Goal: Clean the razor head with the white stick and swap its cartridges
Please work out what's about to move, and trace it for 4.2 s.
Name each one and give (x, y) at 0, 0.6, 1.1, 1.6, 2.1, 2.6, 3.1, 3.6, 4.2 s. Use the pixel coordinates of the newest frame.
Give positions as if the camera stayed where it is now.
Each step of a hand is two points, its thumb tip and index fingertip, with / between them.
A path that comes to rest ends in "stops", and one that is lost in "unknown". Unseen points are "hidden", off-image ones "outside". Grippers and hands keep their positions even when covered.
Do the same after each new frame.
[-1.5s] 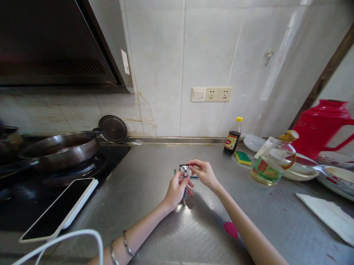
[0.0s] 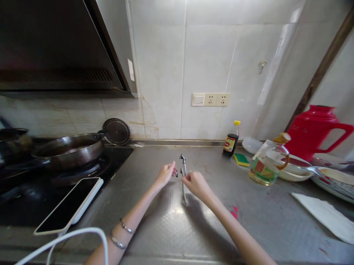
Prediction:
black and silver razor: (184, 168) (188, 172) (174, 176) (176, 179) (178, 182) stops
green razor cartridge: (175, 174) (176, 172) (161, 168) (162, 163) (172, 164) (189, 168) (193, 167) (195, 171) (197, 172)
left hand: (175, 162)/(177, 170) (179, 177)/(179, 169) (164, 170)/(164, 163) (164, 167)/(164, 160) (172, 168)/(173, 159) (189, 176)/(190, 161) (191, 169)/(189, 167) (195, 170)/(193, 171) (193, 180)/(194, 167)
right hand: (185, 177)/(188, 186) (188, 181)/(191, 190) (175, 182)/(177, 186) unknown

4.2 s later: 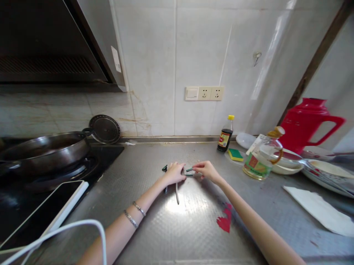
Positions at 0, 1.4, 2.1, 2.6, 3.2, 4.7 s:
black and silver razor: (165, 179) (165, 179) (165, 179) (162, 178) (203, 176) (228, 182)
white stick brush: (176, 188) (176, 188) (176, 188) (176, 188) (176, 188) (181, 180)
left hand: (186, 178)/(187, 165) (182, 170)/(183, 164) (159, 169)/(158, 172) (167, 180)/(164, 183) (197, 181)/(192, 181) (180, 180)/(177, 183)
right hand: (193, 169)/(192, 169) (200, 166)/(197, 165) (200, 167)/(197, 163) (198, 164)/(196, 163) (192, 172)/(197, 185) (216, 169)/(219, 175)

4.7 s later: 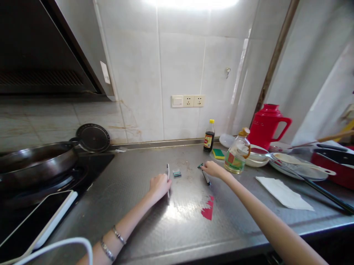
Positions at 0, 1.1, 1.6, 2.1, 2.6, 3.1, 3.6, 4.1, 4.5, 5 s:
white stick brush: (168, 179) (215, 174) (212, 176) (211, 179) stops
green razor cartridge: (177, 174) (177, 174) (177, 173) (177, 173) (192, 174) (213, 168) (219, 173) stops
clear plastic cartridge case: (177, 174) (177, 174) (177, 174) (177, 173) (192, 175) (213, 168) (219, 173) stops
left hand: (169, 180)/(167, 183) (176, 179)/(176, 168) (174, 178)/(175, 167) (176, 178)/(177, 168) (192, 181)/(190, 170) (171, 171)/(171, 167) (156, 170)/(157, 170) (150, 171)/(151, 169) stops
right hand: (200, 167)/(204, 173) (212, 169)/(217, 173) (209, 172)/(214, 176) (206, 167)/(208, 167) (196, 182)/(190, 170) (217, 173)/(210, 165) (223, 178)/(216, 172) (206, 168)/(199, 161) (178, 173)/(176, 168) (179, 174)/(177, 170)

